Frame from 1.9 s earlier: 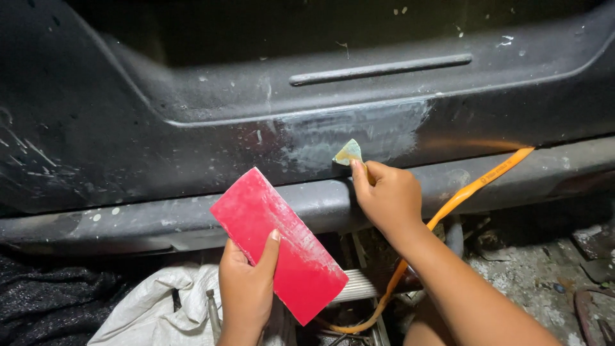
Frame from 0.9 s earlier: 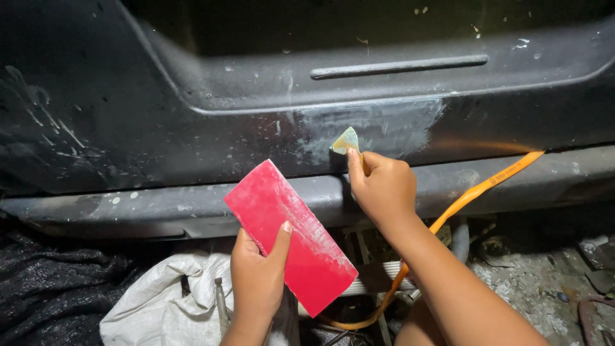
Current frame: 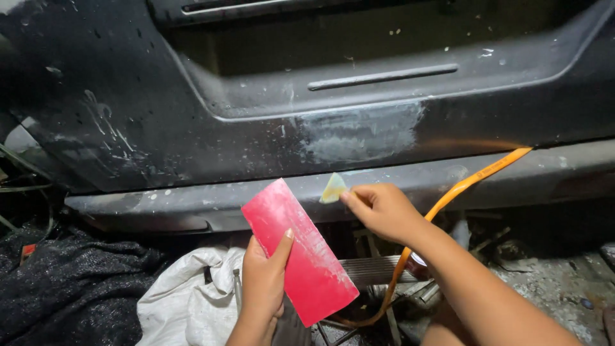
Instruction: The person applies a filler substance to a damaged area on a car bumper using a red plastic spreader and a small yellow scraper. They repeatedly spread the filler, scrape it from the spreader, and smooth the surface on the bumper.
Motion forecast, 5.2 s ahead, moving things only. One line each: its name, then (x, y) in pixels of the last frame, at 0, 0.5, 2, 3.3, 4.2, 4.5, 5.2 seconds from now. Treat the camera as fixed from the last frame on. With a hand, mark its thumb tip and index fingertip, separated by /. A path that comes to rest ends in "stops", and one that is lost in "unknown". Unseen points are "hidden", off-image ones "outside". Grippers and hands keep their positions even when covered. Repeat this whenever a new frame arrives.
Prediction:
red plastic spreader: (300, 252) (333, 268) (359, 280) (384, 308) (387, 314) (385, 313) (374, 310)
small yellow scraper: (340, 192) (360, 222) (396, 248) (434, 214) (424, 232) (420, 242) (410, 255)
left hand: (289, 231)/(286, 232) (317, 241)/(316, 234) (354, 264)/(341, 251) (389, 287)/(390, 265) (390, 290)/(379, 265) (387, 290)/(377, 265) (375, 282)/(368, 264)
right hand: (343, 196)/(370, 210) (367, 227)/(375, 243) (404, 261)/(425, 273) (438, 225)/(441, 251) (429, 244)/(443, 268) (427, 254)/(436, 276) (418, 266)/(430, 286)

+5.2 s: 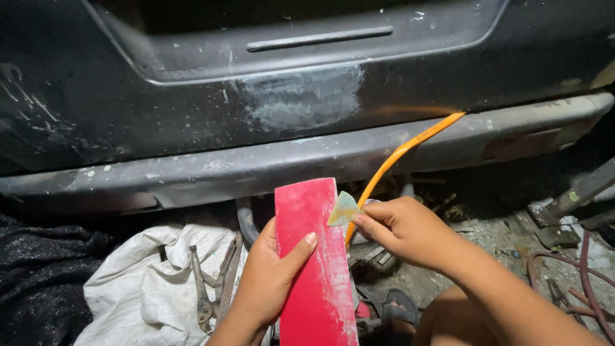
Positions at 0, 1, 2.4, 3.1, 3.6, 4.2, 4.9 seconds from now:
red plastic spreader: (314, 262) (283, 234) (261, 232) (246, 238) (245, 241) (250, 240) (253, 240)
small yellow scraper: (350, 211) (356, 205) (344, 198) (329, 200) (325, 202) stops
left hand: (313, 236)/(310, 222) (263, 214)/(270, 211) (286, 210)/(289, 240) (274, 222)/(277, 234) (275, 231)/(277, 235) (280, 230)/(282, 239) (281, 229)/(287, 242)
right hand: (356, 220)/(368, 238) (370, 206)/(350, 213) (341, 201)/(351, 217) (331, 204)/(340, 218) (326, 206)/(336, 219) stops

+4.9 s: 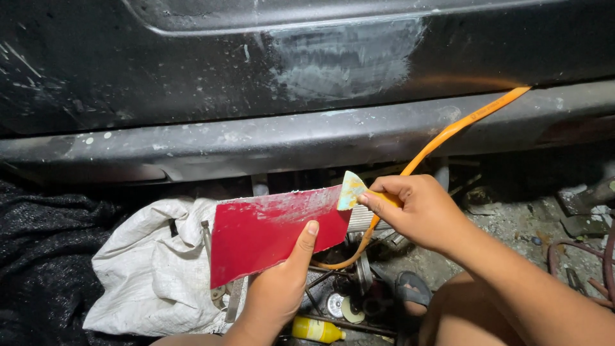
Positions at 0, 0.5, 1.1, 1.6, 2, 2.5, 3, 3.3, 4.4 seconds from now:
red plastic spreader: (279, 234) (281, 233) (284, 233) (284, 234) (285, 237) (286, 243) (286, 248) (286, 250) hidden
small yellow scraper: (360, 194) (358, 195) (356, 195) (354, 197) (357, 200) (354, 205) (351, 210) (347, 212) (342, 198)
left hand: (313, 225)/(316, 236) (314, 225)/(315, 237) (317, 225)/(320, 237) (316, 224)/(313, 231) (319, 228)/(321, 241) (317, 236)/(324, 252) (314, 241)/(314, 244) (313, 244)/(315, 245) unknown
right hand: (362, 199)/(369, 213) (360, 200)/(365, 213) (357, 200)/(362, 213) (356, 198)/(367, 215) (358, 202)/(368, 220) (354, 210)/(360, 226) (352, 215)/(358, 231) (349, 217)/(355, 232) (345, 203)/(352, 219)

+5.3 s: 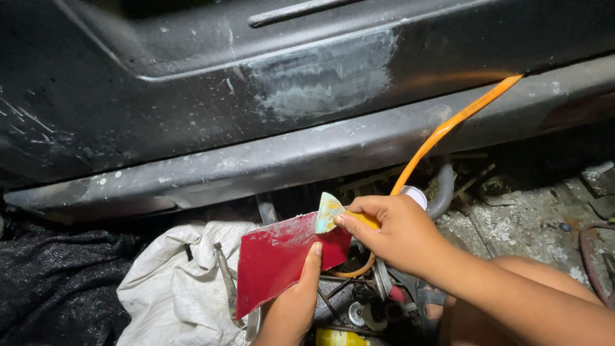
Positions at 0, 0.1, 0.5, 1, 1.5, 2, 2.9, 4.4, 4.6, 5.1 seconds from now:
red plastic spreader: hidden (291, 260) (291, 262) (289, 264) (288, 263) (293, 263) (305, 267) (303, 291) (329, 288) (291, 270)
small yellow scraper: (337, 215) (338, 216) (337, 218) (333, 220) (332, 220) (332, 223) (325, 237) (364, 280) (357, 286) (350, 305)
right hand: (341, 219)/(347, 233) (341, 220)/(348, 233) (340, 222)/(347, 236) (335, 224)/(343, 238) (334, 225)/(343, 241) (335, 228)/(338, 242) (328, 245)/(333, 259) (367, 284)/(380, 302) (359, 289)/(379, 308) (349, 309)/(376, 324)

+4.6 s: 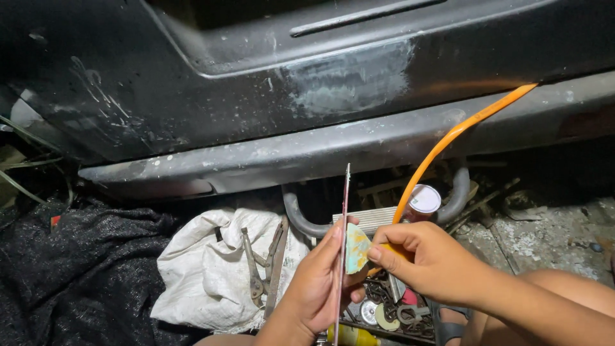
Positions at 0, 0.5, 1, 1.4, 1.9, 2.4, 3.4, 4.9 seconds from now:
red plastic spreader: (342, 255) (310, 239) (262, 243) (254, 243) (265, 242) (277, 237) (309, 254) (363, 228)
small yellow scraper: (366, 250) (359, 270) (347, 270) (334, 265) (326, 259) (329, 261) (334, 256) (409, 187)
left hand: (339, 227)/(359, 224) (302, 197)/(304, 211) (233, 189)/(277, 218) (214, 195)/(268, 215) (270, 220)/(279, 220) (275, 227)/(290, 219) (335, 246)/(323, 229) (346, 207)/(340, 198)
right hand: (367, 252)/(384, 270) (358, 273)/(382, 288) (347, 269)/(371, 282) (335, 267)/(356, 280) (326, 264)/(343, 277) (327, 264)/(339, 280) (336, 259)/(346, 276) (426, 206)/(412, 199)

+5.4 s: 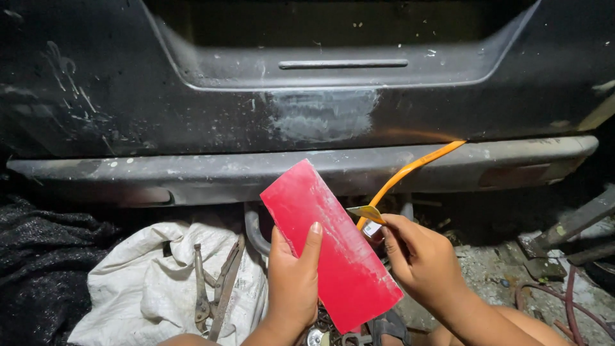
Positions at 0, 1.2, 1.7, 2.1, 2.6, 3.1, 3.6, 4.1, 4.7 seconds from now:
red plastic spreader: (331, 246) (316, 231) (314, 231) (309, 229) (307, 227) (310, 227) (327, 230) (290, 212) (304, 235)
small yellow scraper: (371, 214) (361, 207) (361, 210) (360, 213) (358, 215) (357, 215) (357, 222) (358, 230) (352, 214)
left hand: (315, 224)/(308, 217) (309, 221)/(301, 211) (309, 224)/(300, 216) (308, 225)/(296, 217) (307, 225)/(296, 214) (309, 224)/(298, 211) (329, 232)/(325, 227) (293, 219)/(295, 208) (309, 243)/(311, 236)
right hand: (386, 233)/(376, 220) (375, 228)/(367, 218) (374, 230)/(365, 220) (372, 231)/(363, 219) (374, 235)/(363, 217) (374, 234)/(364, 218) (373, 251)/(363, 249) (365, 232)/(369, 252) (357, 218)/(356, 237)

